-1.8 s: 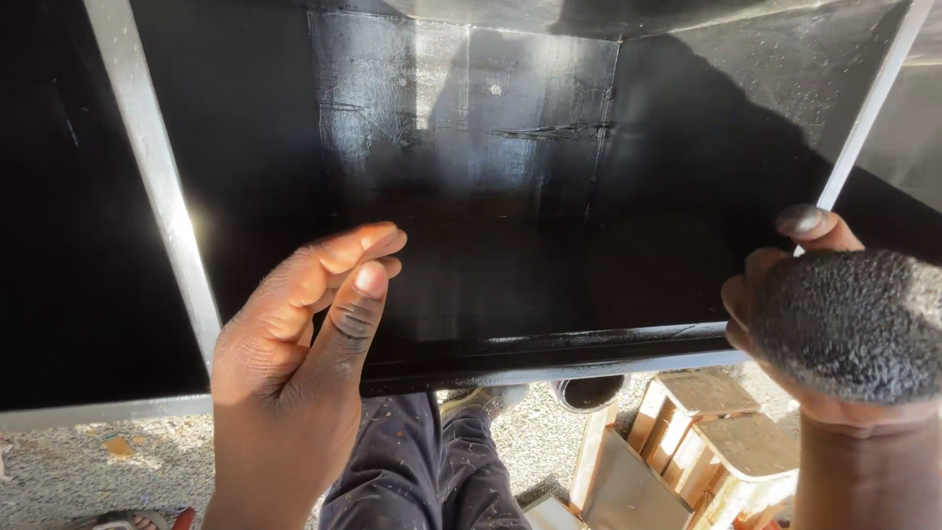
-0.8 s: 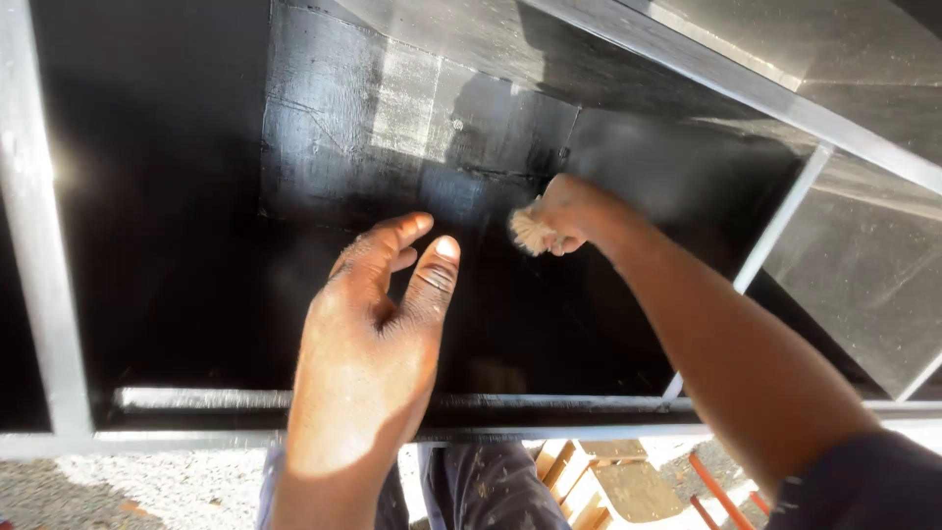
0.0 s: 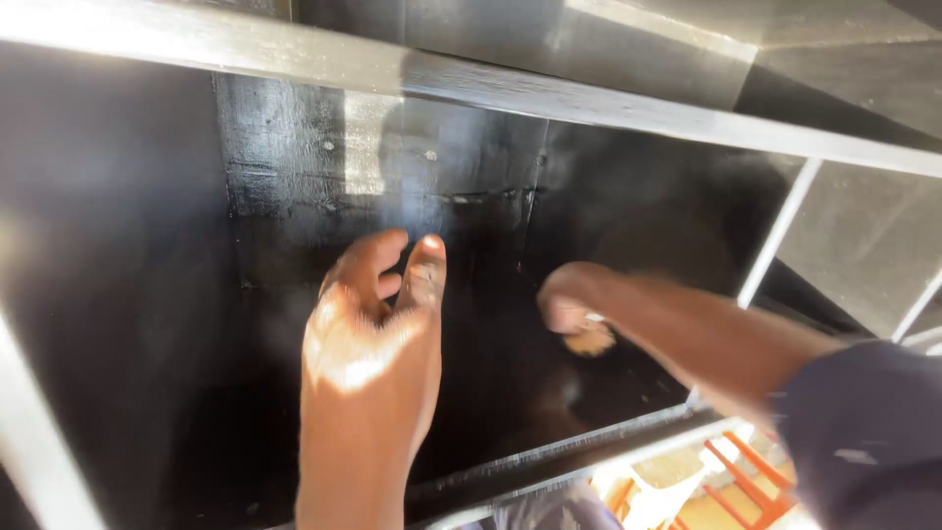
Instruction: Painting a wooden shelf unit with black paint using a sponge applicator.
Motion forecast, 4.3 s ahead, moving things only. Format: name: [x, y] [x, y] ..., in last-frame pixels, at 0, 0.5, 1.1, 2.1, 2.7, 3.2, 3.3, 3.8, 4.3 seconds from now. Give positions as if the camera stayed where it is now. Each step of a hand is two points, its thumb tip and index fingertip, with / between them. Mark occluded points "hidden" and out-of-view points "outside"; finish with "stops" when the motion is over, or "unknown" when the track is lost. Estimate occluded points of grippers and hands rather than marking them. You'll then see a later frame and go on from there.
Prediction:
round black-stained sponge applicator: [589, 339] [512, 288] [565, 335] [515, 277] [511, 283] [485, 277] [490, 286] [464, 278] [446, 288]
left hand: [429, 249]/[409, 247] [440, 248]/[418, 252] [432, 227]/[415, 236] [441, 246]/[420, 251] [411, 278]/[357, 270] [395, 278]/[335, 273] [391, 284]/[332, 279] [384, 283]/[327, 277] [379, 279]/[321, 275]
right hand: [579, 332]/[587, 343] [517, 291]/[521, 288] [560, 337]/[560, 343] [507, 286]/[513, 284] [520, 289]/[513, 295] [496, 276]/[492, 282] [509, 295]/[499, 299] [488, 280]/[479, 287] [456, 287]/[454, 286]

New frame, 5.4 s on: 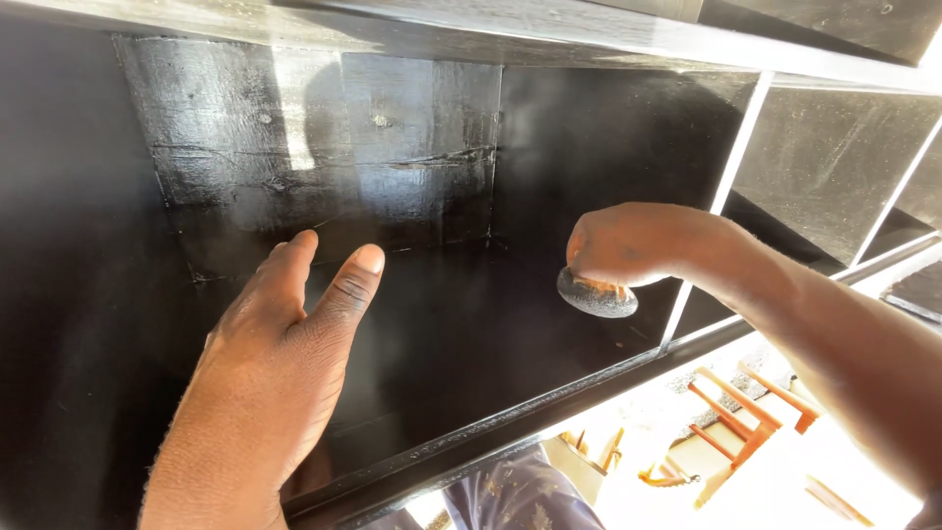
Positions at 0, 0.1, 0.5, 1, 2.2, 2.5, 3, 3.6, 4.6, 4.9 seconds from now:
round black-stained sponge applicator: [596, 294] [610, 305] [629, 349] [679, 306] [892, 118] [734, 118] [763, 142] [636, 397] [631, 391] [661, 440]
left hand: [363, 247]/[300, 241] [383, 252]/[315, 242] [448, 269]/[372, 244] [497, 280]/[417, 249] [604, 262]/[506, 231] [640, 262]/[548, 249] [684, 248]/[582, 213] [572, 253]/[480, 222] [378, 415]/[370, 356] [508, 495]/[495, 430]
right hand: [607, 271]/[615, 271] [622, 283]/[632, 286] [644, 339]/[660, 351] [682, 328]/[683, 308] [906, 100]/[912, 166] [753, 148]/[771, 177] [772, 172]/[768, 168] [643, 384]/[628, 362] [654, 396]/[616, 355] [712, 465]/[631, 385]

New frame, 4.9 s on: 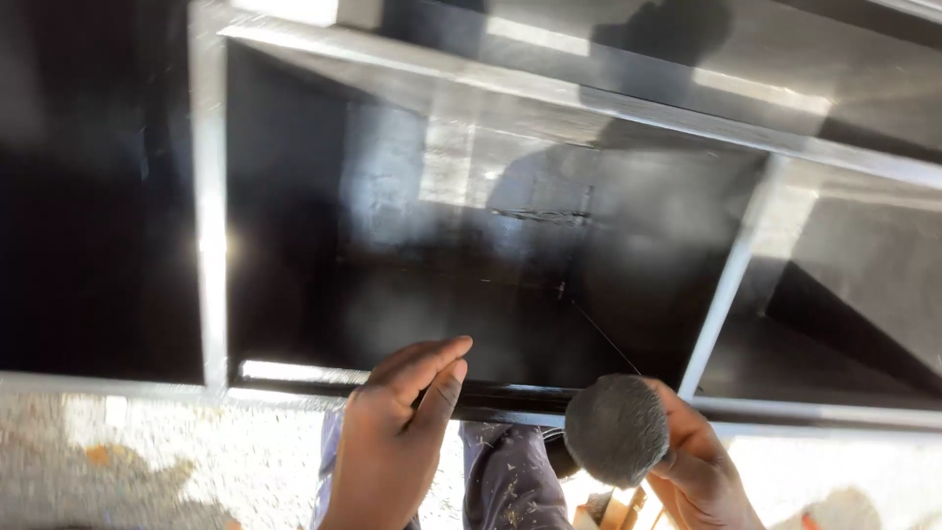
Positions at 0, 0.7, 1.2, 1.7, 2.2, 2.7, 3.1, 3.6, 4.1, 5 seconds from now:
round black-stained sponge applicator: [615, 428] outside [571, 461] [557, 439] [562, 445] [556, 449] [551, 450] [559, 451] [560, 446] [536, 497]
left hand: [459, 367]/[470, 341] outside/[578, 520] [562, 508]/[553, 477] [562, 493]/[549, 456] [566, 484]/[553, 450] [568, 486]/[555, 453] [566, 485]/[553, 452] [562, 482]/[549, 449] [554, 476]/[543, 444] outside
right hand: [645, 448]/[609, 387] outside [576, 465]/[571, 461] [569, 432]/[561, 434] [572, 445]/[568, 448] [565, 446]/[565, 454] [567, 444]/[558, 445] [570, 448]/[567, 452] [565, 455]/[568, 463] [567, 493]/[539, 455]

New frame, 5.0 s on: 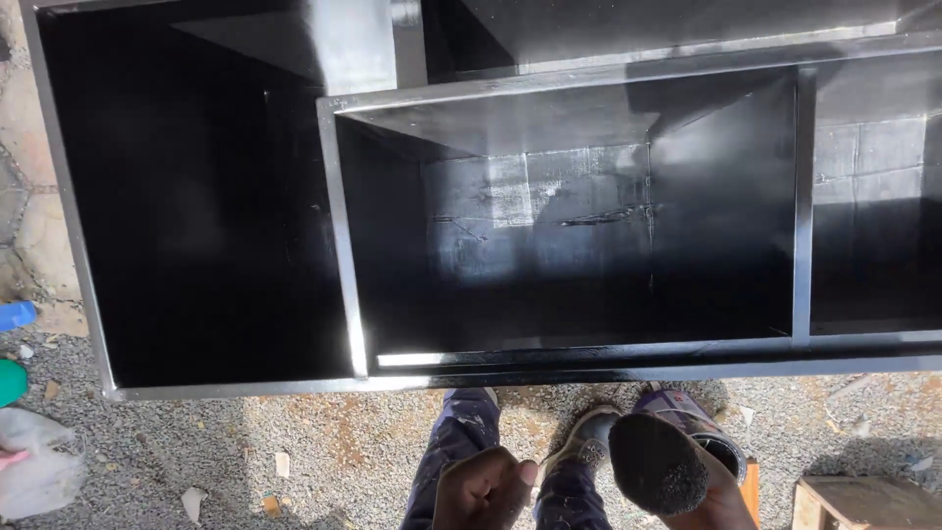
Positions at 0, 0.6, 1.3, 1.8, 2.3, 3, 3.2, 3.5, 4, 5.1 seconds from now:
round black-stained sponge applicator: [656, 464] [519, 294] [393, 142] [394, 140] [385, 130] [367, 113] [410, 169] [426, 175] [384, 175] [424, 215]
left hand: [535, 467]/[516, 510] [405, 329]/[421, 324] [429, 218]/[453, 213] [459, 193]/[465, 191] [440, 193]/[443, 205] [595, 189]/[559, 221] [538, 215]/[517, 220] [494, 211]/[482, 216] [529, 247]/[522, 234] [450, 237]/[462, 230]
right hand: [687, 451]/[650, 424] [536, 307]/[516, 295] [399, 146]/[395, 153] [392, 149]/[406, 156] [394, 161]/[380, 143] [377, 144]/[355, 114] [403, 177]/[408, 170] [416, 151]/[418, 154] [389, 196]/[377, 183] [425, 214]/[422, 218]

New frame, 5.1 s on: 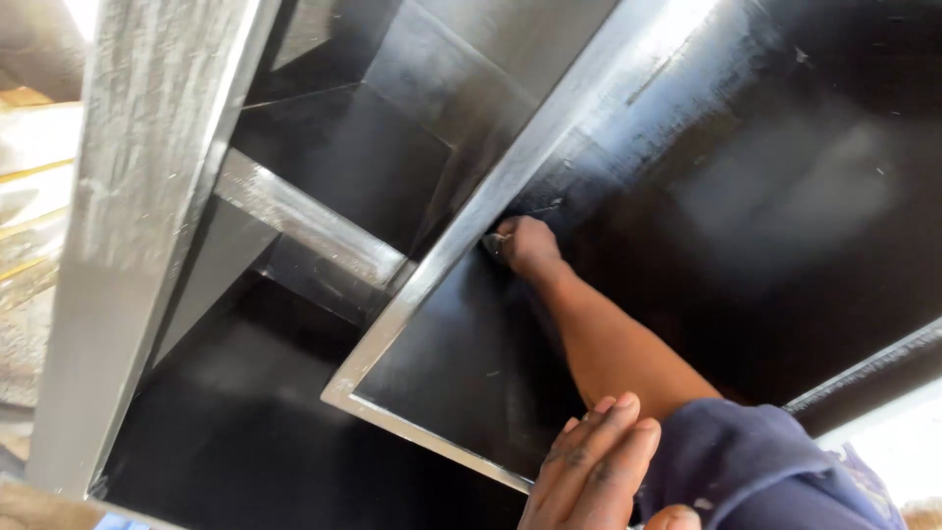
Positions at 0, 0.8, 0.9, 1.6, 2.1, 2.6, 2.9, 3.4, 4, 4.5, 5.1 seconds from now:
round black-stained sponge applicator: [496, 244] [443, 515] [311, 463] [470, 226] outside [354, 416] outside outside [231, 522] outside outside
left hand: [666, 488]/[652, 427] outside outside outside outside unknown
right hand: [496, 244]/[496, 248] outside [315, 487]/[313, 485] [470, 242]/[487, 251] outside [365, 406]/[371, 374] outside outside outside/[209, 492] outside outside

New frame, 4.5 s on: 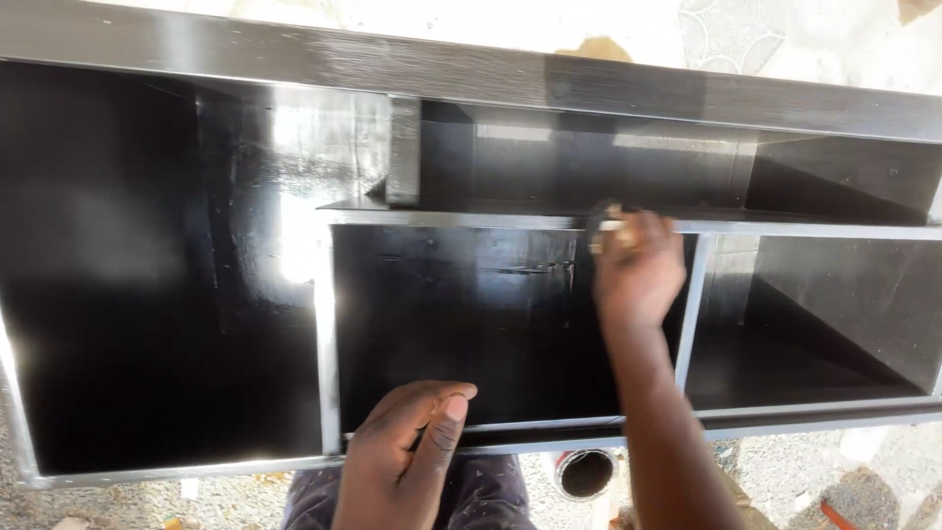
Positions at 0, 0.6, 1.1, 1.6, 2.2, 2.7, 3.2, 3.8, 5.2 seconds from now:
round black-stained sponge applicator: [608, 231] [600, 240] [667, 462] outside [582, 465] [581, 466] [578, 473] [582, 489] [441, 326]
left hand: [455, 406]/[476, 392] [680, 448]/[676, 439] outside outside outside/[589, 516] [596, 526]/[578, 503] [592, 518]/[575, 501] [559, 521]/[555, 510] [492, 403]/[494, 408]
right hand: [616, 226]/[626, 225] [634, 252]/[619, 240] [682, 469]/[645, 447] outside [586, 456]/[582, 463] [593, 465]/[584, 462] [589, 470]/[583, 469] [588, 476]/[585, 479] [454, 329]/[441, 327]

